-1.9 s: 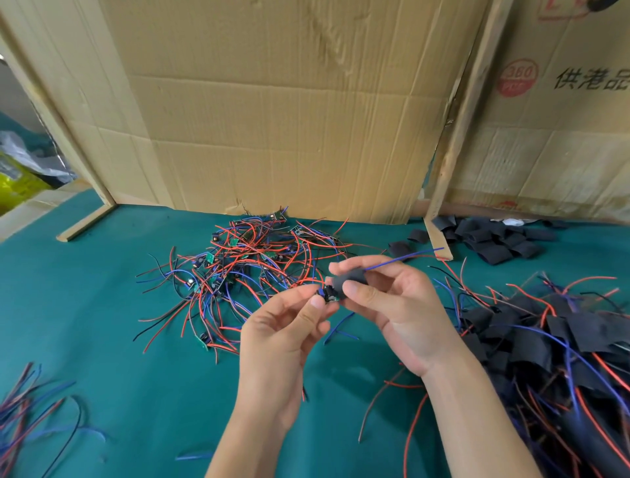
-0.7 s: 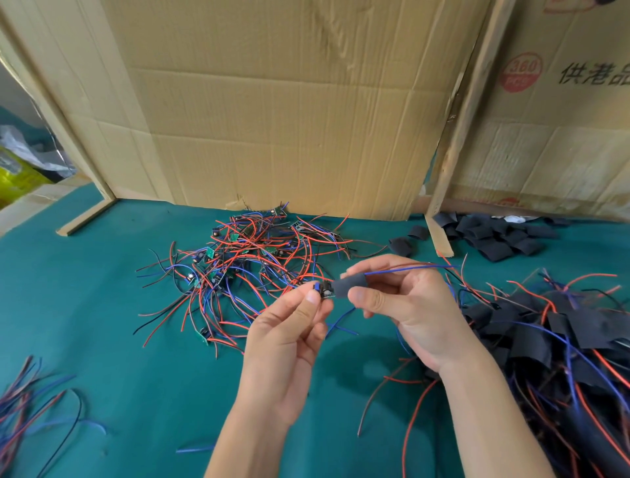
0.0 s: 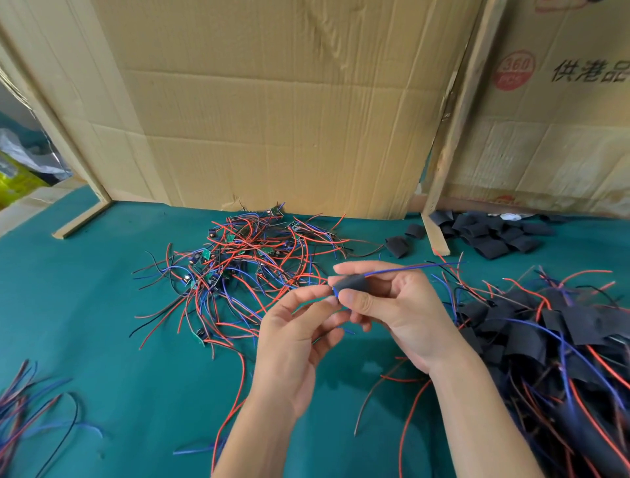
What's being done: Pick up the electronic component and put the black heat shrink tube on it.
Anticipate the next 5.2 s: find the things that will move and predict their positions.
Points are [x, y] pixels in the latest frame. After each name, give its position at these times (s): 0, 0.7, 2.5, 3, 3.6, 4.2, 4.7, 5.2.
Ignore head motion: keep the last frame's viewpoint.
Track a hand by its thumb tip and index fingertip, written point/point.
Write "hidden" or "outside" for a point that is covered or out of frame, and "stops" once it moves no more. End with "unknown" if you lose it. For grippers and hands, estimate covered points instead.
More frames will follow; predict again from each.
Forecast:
small circuit board with wires: [340, 290] [356, 280] hidden hidden hidden hidden hidden hidden
black heat shrink tube: [350, 286] [364, 270] hidden hidden hidden hidden hidden hidden
small circuit board with wires: hidden hidden hidden hidden hidden [180, 321] [255, 308] [336, 343]
left hand: [339, 300]/[332, 292] [366, 296]/[371, 277] [337, 352]/[351, 329] [294, 407]/[310, 394] [207, 349]/[186, 334] [189, 314]/[183, 318] [256, 304]/[268, 295] [347, 326]/[356, 335]
right hand: [339, 298]/[335, 272] [357, 279]/[338, 243] [358, 311]/[363, 300] [333, 318]/[331, 314] [336, 314]/[331, 321] [395, 235]/[384, 225] [396, 240]/[396, 232] [389, 266]/[392, 259]

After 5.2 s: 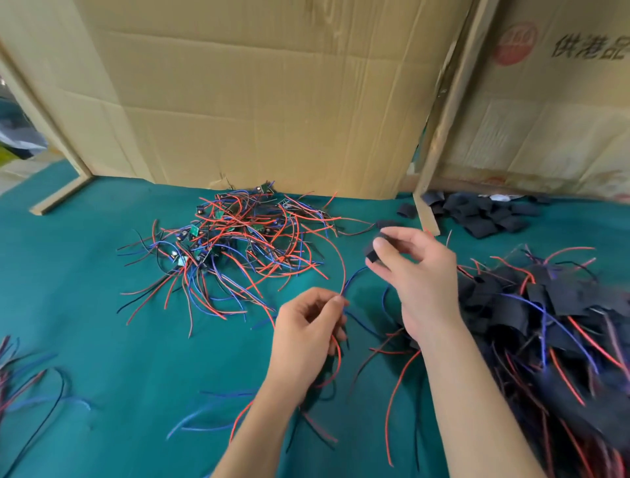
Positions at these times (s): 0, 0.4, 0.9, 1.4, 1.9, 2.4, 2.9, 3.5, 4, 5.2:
small circuit board with wires: [325, 317] [326, 321] [322, 319] [340, 268] [352, 262] [352, 259] [357, 264] hidden hidden hidden
black heat shrink tube: [377, 248] [372, 214] [357, 248] [380, 240] [366, 245] [360, 253] [363, 260] hidden hidden hidden
left hand: [336, 301]/[344, 310] [342, 311]/[348, 319] [339, 306]/[346, 316] [346, 304]/[351, 255] [346, 272]/[343, 261] [345, 264]/[350, 254] [354, 265]/[354, 265] unknown
right hand: [379, 243]/[382, 235] [370, 211]/[385, 202] [348, 253]/[359, 234] [379, 232]/[391, 223] [374, 234]/[381, 224] [361, 242]/[371, 235] [361, 246]/[366, 240] [365, 274]/[354, 263] [400, 215]/[391, 199] [346, 200]/[352, 216]

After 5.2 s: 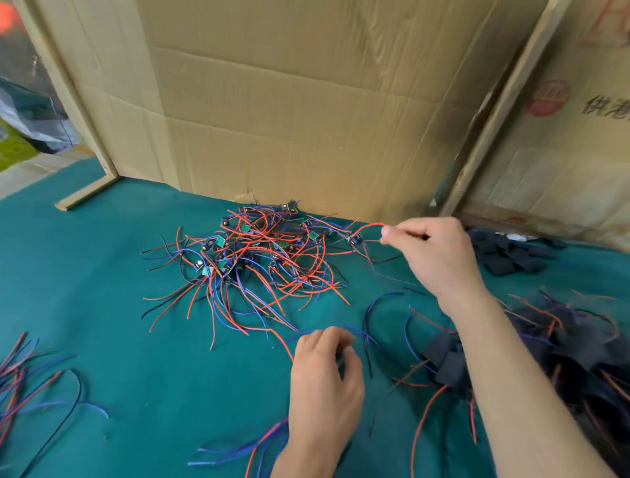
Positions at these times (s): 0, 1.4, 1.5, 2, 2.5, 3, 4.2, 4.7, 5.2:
small circuit board with wires: [355, 239] [397, 285] [401, 285] [411, 299] [395, 300] [376, 302] [392, 310] [399, 300] [403, 298]
black heat shrink tube: hidden [437, 274] [439, 275] [447, 284] [426, 285] hidden [489, 241] [431, 279] [415, 285]
left hand: [346, 351]/[356, 352] [405, 291]/[400, 275] [404, 294]/[403, 278] [421, 299]/[424, 306] [398, 291]/[413, 296] [385, 284]/[392, 304] [414, 295]/[401, 313] [416, 301]/[413, 285] [399, 303]/[400, 301]
right hand: [382, 229]/[385, 244] [396, 265]/[401, 244] [405, 263]/[406, 247] [406, 281]/[406, 275] [407, 287]/[393, 265] [376, 270]/[370, 254] [481, 232]/[512, 223] [418, 271]/[440, 257] [404, 280]/[422, 259]

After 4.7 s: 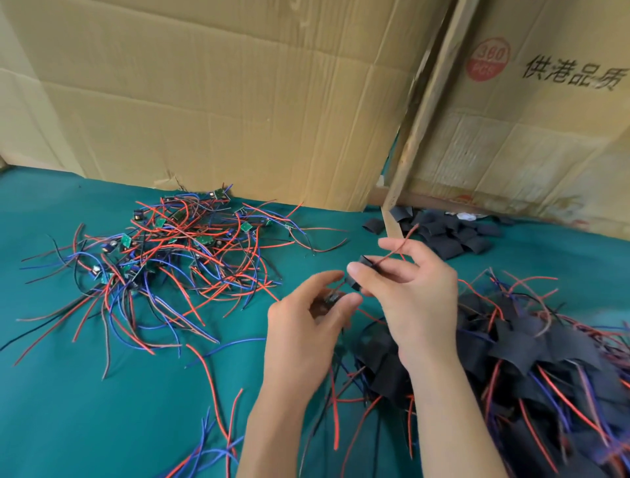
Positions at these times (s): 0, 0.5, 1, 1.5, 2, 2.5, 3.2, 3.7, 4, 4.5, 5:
small circuit board with wires: [333, 299] [337, 296] [333, 280] hidden hidden hidden hidden hidden hidden hidden hidden
black heat shrink tube: [363, 274] [345, 282] [338, 269] [378, 253] hidden hidden hidden hidden hidden hidden hidden
small circuit board with wires: hidden hidden hidden hidden hidden hidden hidden hidden hidden [269, 239] [309, 305]
left hand: [352, 299]/[348, 280] [335, 301]/[335, 299] [328, 292]/[313, 280] [338, 293]/[331, 267] [270, 300]/[275, 289] [262, 296]/[270, 289] [266, 294]/[266, 276] [268, 280]/[277, 282] [251, 290]/[250, 289] [259, 282]/[265, 281] [307, 285]/[319, 283]
right hand: [352, 265]/[377, 247] [335, 276]/[357, 250] [320, 284]/[335, 250] [349, 259]/[359, 233] [290, 235]/[306, 241] [289, 215]/[299, 232] [303, 230]/[308, 237] [313, 320]/[323, 327] [285, 242]/[282, 246] [268, 242]/[284, 246] [330, 242]/[337, 248]

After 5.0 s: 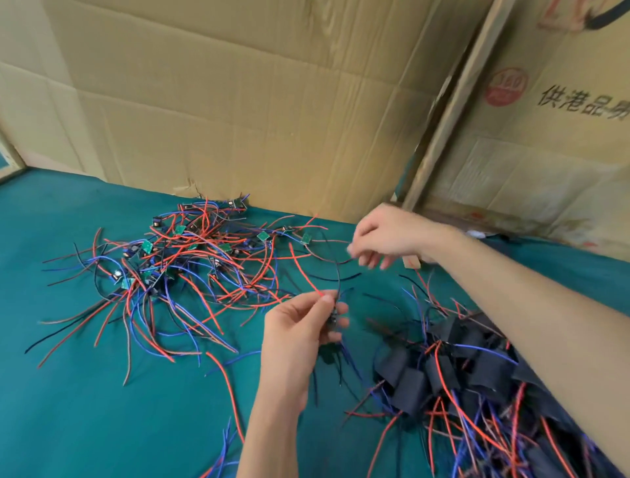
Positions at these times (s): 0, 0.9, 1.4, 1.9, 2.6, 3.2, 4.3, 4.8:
small circuit board with wires: [331, 317] [319, 324] [319, 308] [341, 344] [326, 357] [323, 361] [335, 316] [340, 298]
black heat shrink tube: hidden [360, 241] [361, 250] [361, 261] [396, 253] [391, 250] [377, 266] [352, 279]
left hand: [329, 297]/[342, 295] [314, 288]/[321, 294] [328, 296]/[336, 303] [340, 303]/[357, 290] [337, 292]/[343, 291] [342, 295]/[349, 291] [346, 321]/[347, 304] [338, 307]/[341, 295]
right hand: [349, 255]/[356, 261] [367, 243]/[361, 240] [324, 295]/[338, 309] [347, 266]/[356, 258] [399, 246]/[408, 254] [402, 241]/[404, 238] [371, 266]/[385, 254] [337, 284]/[358, 270]

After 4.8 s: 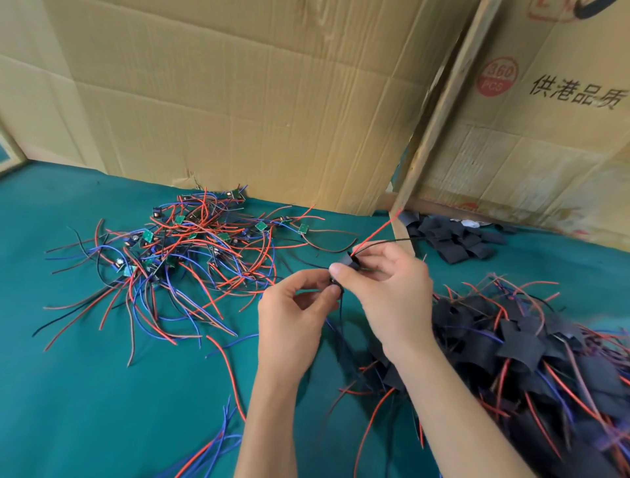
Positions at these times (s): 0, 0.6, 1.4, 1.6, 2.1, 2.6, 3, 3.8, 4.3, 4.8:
small circuit board with wires: [302, 229] [302, 229] [302, 229] [302, 229] [327, 224] [325, 269] [323, 315] [320, 309] [369, 328] [336, 349]
black heat shrink tube: hidden hidden hidden hidden hidden hidden hidden [397, 269] [396, 246] [406, 250]
left hand: [334, 292]/[336, 280] [330, 297]/[319, 274] [319, 287]/[327, 286] [315, 288]/[321, 284] [315, 291]/[323, 285] [334, 265]/[363, 277] [326, 278]/[343, 273] [325, 272]/[347, 268] [357, 295]/[375, 282] [357, 283]/[378, 288]
right hand: [333, 269]/[353, 255] [336, 285]/[348, 264] [501, 282]/[530, 280] [329, 225]/[328, 227] [321, 227]/[320, 218] [351, 283]/[347, 287] [376, 242]/[382, 250] [381, 302]/[383, 254] [382, 258]/[395, 234] [393, 274]/[393, 240]

